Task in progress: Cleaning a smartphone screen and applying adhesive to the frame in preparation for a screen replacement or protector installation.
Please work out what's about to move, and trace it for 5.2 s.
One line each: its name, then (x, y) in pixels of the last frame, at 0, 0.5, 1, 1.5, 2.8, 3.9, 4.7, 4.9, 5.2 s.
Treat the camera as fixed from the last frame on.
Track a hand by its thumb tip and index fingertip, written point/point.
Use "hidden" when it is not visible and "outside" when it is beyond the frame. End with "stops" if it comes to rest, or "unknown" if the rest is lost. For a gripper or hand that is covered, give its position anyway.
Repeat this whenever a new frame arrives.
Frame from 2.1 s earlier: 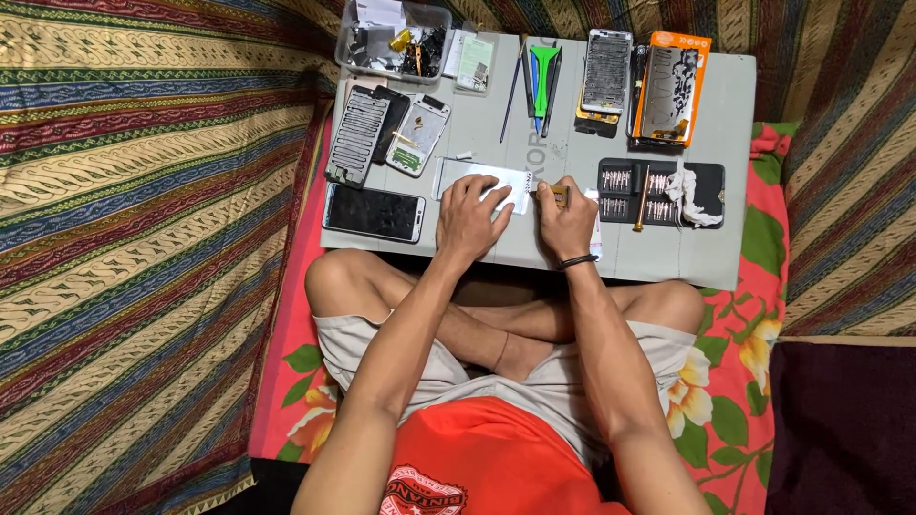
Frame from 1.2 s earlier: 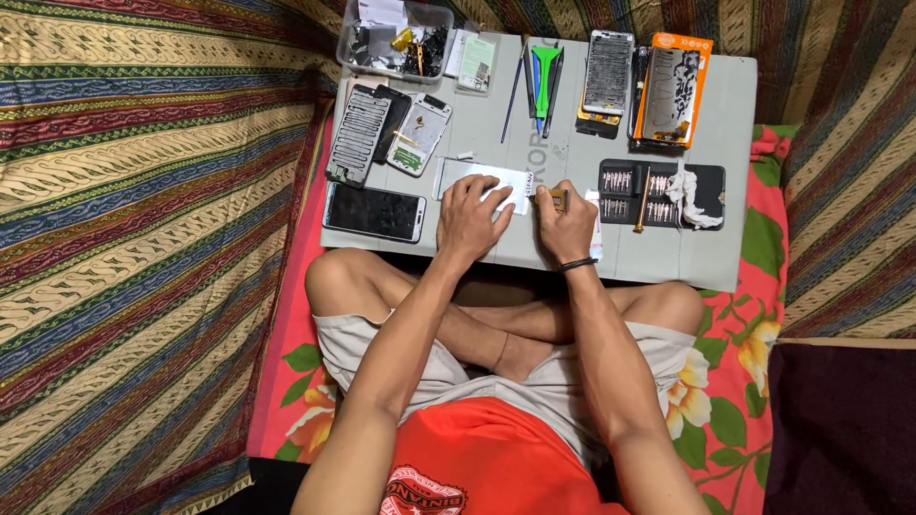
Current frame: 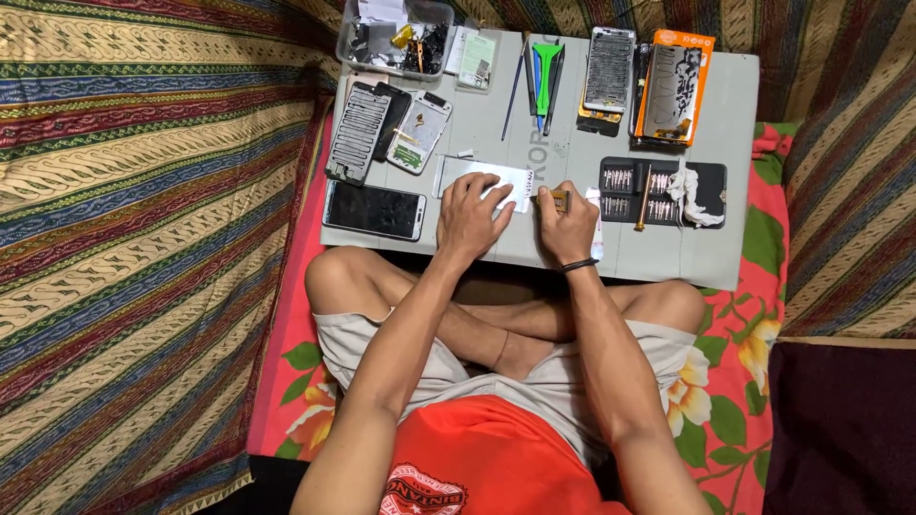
yellow glue tube with black nozzle: (557, 199) (554, 200) (555, 201) (554, 202) (554, 204) (553, 208) (589, 202) stops
glossy white phone screen panel: (484, 183) (484, 183) (485, 183) (485, 183) (484, 182) (484, 181) (497, 199) stops
small white cap: (465, 153) (465, 153) (465, 153) (465, 153) (465, 153) (465, 153) (465, 153) (475, 170) (489, 195)
left hand: (512, 203)/(510, 188) (511, 203)/(510, 188) (512, 203)/(510, 187) (512, 203)/(510, 188) (513, 203)/(510, 187) (512, 202)/(510, 186) (497, 209)/(501, 192) (459, 203)/(470, 187) (450, 192)/(465, 178)
right hand: (541, 187)/(553, 207) (538, 190)/(549, 210) (540, 190)/(551, 209) (539, 193)/(551, 212) (538, 195)/(549, 214) (537, 198)/(549, 217) (573, 183)/(571, 202) stops

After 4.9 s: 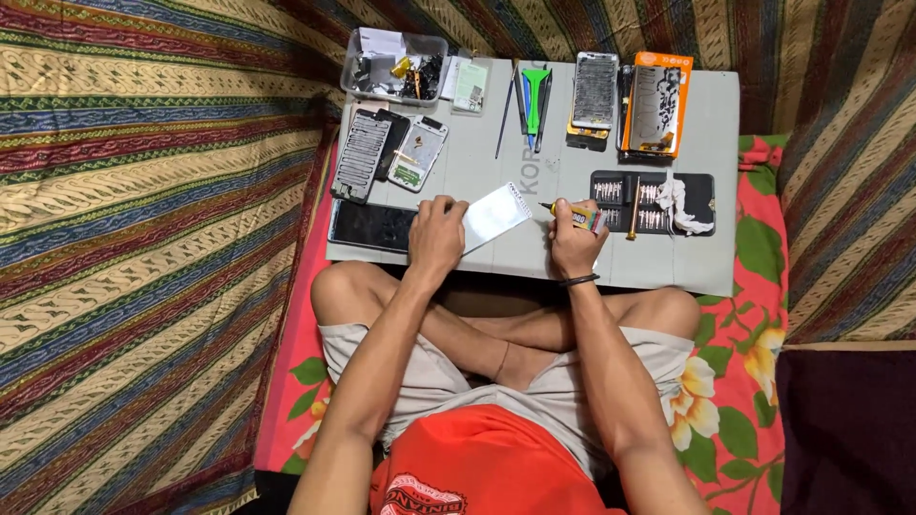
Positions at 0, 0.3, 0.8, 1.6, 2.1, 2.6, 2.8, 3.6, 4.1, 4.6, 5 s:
yellow glue tube with black nozzle: (577, 215) (577, 215) (577, 217) (577, 215) (576, 214) (576, 213) (577, 211) (551, 186) stops
small white cap: (450, 187) (462, 206) (429, 207) hidden hidden hidden hidden hidden hidden hidden hidden
left hand: (456, 222)/(466, 206) (447, 212)/(461, 198) (423, 211)/(424, 205) (483, 233)/(475, 226) (497, 215)/(481, 212) (499, 242)/(491, 239) (507, 232)/(503, 228) (511, 217)/(510, 214) stops
right hand: (560, 197)/(559, 216) (558, 199)/(558, 217) (557, 200)/(556, 217) (557, 199)/(557, 217) (557, 198)/(556, 216) (557, 197)/(556, 215) (558, 196)/(557, 215) (536, 177)/(541, 193) stops

